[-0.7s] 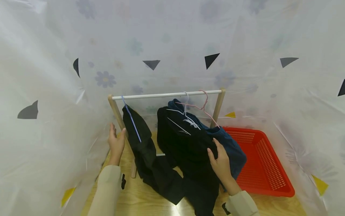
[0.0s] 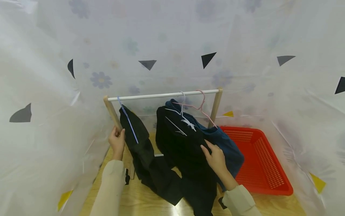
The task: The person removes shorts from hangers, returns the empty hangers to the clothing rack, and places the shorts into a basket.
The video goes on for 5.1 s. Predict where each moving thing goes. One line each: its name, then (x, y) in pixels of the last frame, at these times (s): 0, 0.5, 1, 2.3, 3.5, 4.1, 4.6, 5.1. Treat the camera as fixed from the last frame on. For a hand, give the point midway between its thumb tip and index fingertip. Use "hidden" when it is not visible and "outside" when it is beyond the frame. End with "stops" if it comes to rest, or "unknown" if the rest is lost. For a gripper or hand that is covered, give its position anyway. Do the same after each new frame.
black shorts: (189, 156) (188, 156) (189, 153) (200, 163) (203, 171) (205, 173) (208, 178) (207, 182)
white wire hanger: (181, 121) (181, 122) (182, 119) (196, 137) (202, 144) (204, 147) (204, 152) (198, 158)
left hand: (123, 129) (122, 128) (121, 128) (121, 128) (155, 128) (172, 142) (176, 150) (179, 157)
right hand: (205, 143) (207, 144) (210, 140) (237, 155) (249, 160) (251, 161) (249, 162) (244, 164)

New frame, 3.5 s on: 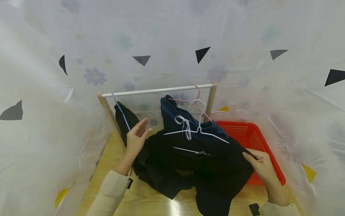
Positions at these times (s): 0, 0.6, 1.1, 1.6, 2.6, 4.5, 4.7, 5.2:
black shorts: (198, 165) (201, 167) (203, 171) (202, 176) (202, 172) (193, 182) stops
white wire hanger: (197, 139) (199, 141) (199, 146) (193, 152) (186, 150) (193, 153) (195, 157) (197, 159)
left hand: (150, 124) (168, 137) (172, 145) (175, 152) (167, 151) (173, 155) (176, 157) (179, 155)
right hand: (243, 153) (245, 154) (243, 155) (238, 156) (253, 156) (256, 157) (246, 156) (240, 166)

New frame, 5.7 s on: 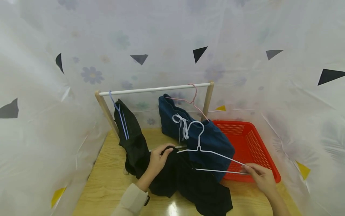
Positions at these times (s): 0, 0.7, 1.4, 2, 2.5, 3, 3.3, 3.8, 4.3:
white wire hanger: (199, 159) (220, 159) (232, 158) (214, 151) (205, 145) (195, 134) (183, 126) (170, 115) (167, 115)
left hand: (175, 147) (169, 147) (168, 153) (171, 165) (168, 158) (130, 133) (111, 126) (109, 117) (112, 121)
right hand: (245, 168) (271, 171) (286, 177) (260, 174) (249, 167) (235, 158) (223, 149) (205, 136) (198, 134)

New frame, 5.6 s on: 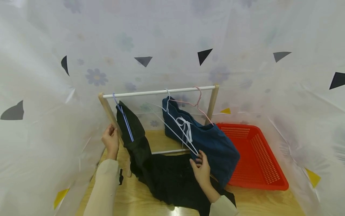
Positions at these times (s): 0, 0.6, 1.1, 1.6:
left hand: (116, 126) (118, 128) (120, 136) (128, 160)
right hand: (196, 155) (181, 188) (187, 185) (191, 188)

